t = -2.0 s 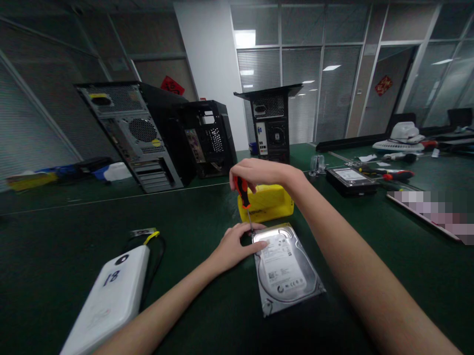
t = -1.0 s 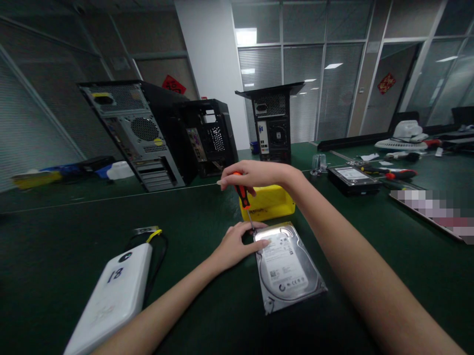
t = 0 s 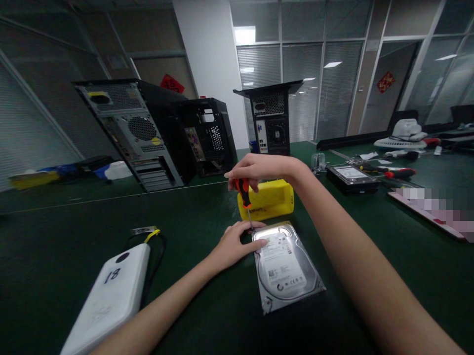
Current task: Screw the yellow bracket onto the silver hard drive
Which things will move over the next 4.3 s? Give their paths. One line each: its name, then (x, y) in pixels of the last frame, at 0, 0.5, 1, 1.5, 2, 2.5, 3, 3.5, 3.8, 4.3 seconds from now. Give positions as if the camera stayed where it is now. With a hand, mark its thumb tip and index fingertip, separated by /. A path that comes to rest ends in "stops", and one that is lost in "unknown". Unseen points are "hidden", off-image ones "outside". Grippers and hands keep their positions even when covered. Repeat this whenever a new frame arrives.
right hand: (226, 177)/(231, 192) (220, 183)/(229, 188) (218, 171)/(239, 190) (231, 176)/(235, 193) (224, 179)/(230, 192) (223, 180)/(231, 192) (226, 176)/(225, 193) (216, 184)/(225, 195) (219, 185)/(222, 190) (223, 181)/(226, 187)

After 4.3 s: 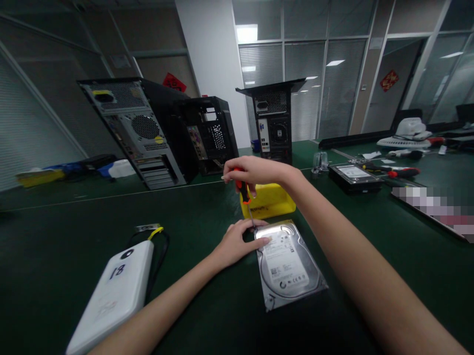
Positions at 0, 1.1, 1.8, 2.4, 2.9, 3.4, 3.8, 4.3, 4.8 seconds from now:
right hand: (226, 179)/(229, 184) (228, 173)/(242, 184) (222, 179)/(236, 189) (228, 184)/(242, 186) (236, 169)/(244, 182) (239, 173)/(240, 187) (229, 181)/(237, 190) (230, 182)/(243, 191) (233, 175)/(252, 186)

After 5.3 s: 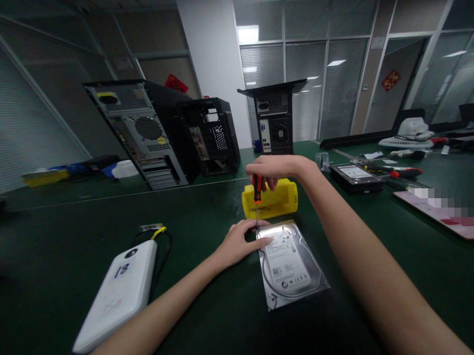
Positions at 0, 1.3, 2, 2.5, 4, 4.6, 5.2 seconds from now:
orange and black screwdriver: (257, 192) (263, 192) (261, 193) (259, 193) (303, 206) (294, 209) (293, 210)
right hand: (244, 173)/(255, 186) (253, 178)/(259, 182) (248, 180)/(258, 188) (251, 174)/(255, 180) (312, 206)/(310, 202) (300, 214)/(296, 207) (299, 215)/(296, 209)

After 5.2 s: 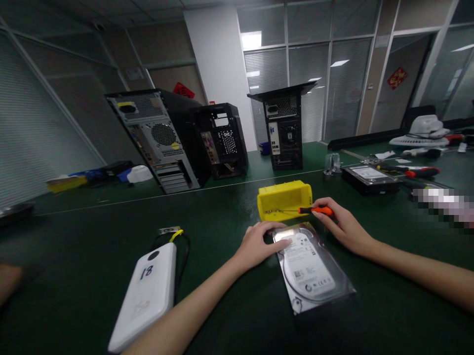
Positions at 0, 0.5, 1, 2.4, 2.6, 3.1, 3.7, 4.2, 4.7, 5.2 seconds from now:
orange and black screwdriver: (310, 210) (323, 199) (339, 202) (349, 201) (348, 200) (351, 199) (351, 198) (340, 197) (339, 194) (337, 195)
left hand: (290, 242)/(287, 228) (290, 242)/(287, 228) (291, 237)/(288, 224) (303, 223)/(304, 218) (303, 221)/(303, 219) (272, 205)/(256, 202) (268, 205)/(264, 202) (307, 207)/(307, 205) (289, 204)/(291, 202) (286, 202)/(290, 202)
right hand: (317, 215)/(313, 209) (333, 203)/(333, 196) (345, 192)/(339, 196) (362, 188)/(355, 196) (361, 186)/(355, 195) (363, 183)/(358, 192) (362, 180)/(360, 191) (355, 180)/(350, 189) (350, 183)/(351, 188) (338, 196)/(341, 193)

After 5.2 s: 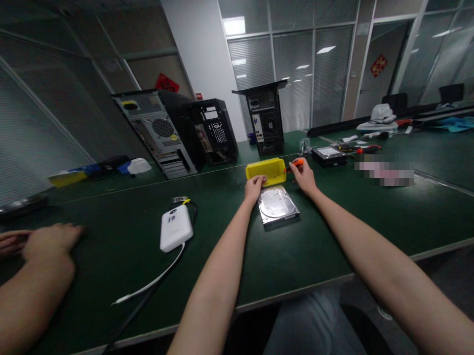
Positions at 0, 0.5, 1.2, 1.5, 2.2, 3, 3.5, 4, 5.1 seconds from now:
orange and black screwdriver: (292, 166) (293, 165) (292, 165) (291, 168) (292, 185) (294, 178) (294, 178) hidden (290, 166)
silver hard drive: (277, 205) (277, 205) (277, 205) (277, 205) (277, 209) (269, 212) stops
left hand: (262, 176)/(266, 177) (260, 176)/(265, 177) (269, 180)/(268, 178) (269, 181)/(268, 178) (271, 182)/(274, 182) (276, 190)/(279, 191) stops
right hand: (291, 166)/(295, 165) (292, 162)/(294, 162) (297, 157)/(299, 160) (296, 159)/(298, 162) (283, 174)/(288, 181) (297, 165)/(295, 172) (298, 165)/(297, 172) unknown

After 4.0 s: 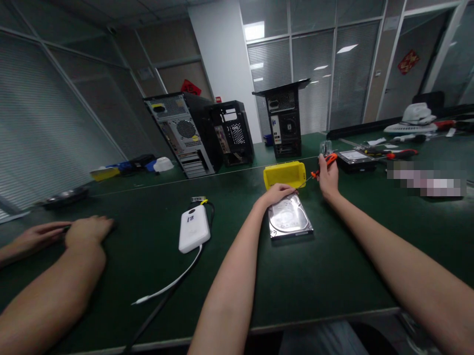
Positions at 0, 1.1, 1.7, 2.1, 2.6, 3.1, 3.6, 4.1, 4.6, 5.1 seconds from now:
orange and black screwdriver: hidden (314, 168) (314, 168) (312, 168) (310, 167) (307, 166) (284, 161) (293, 164) stops

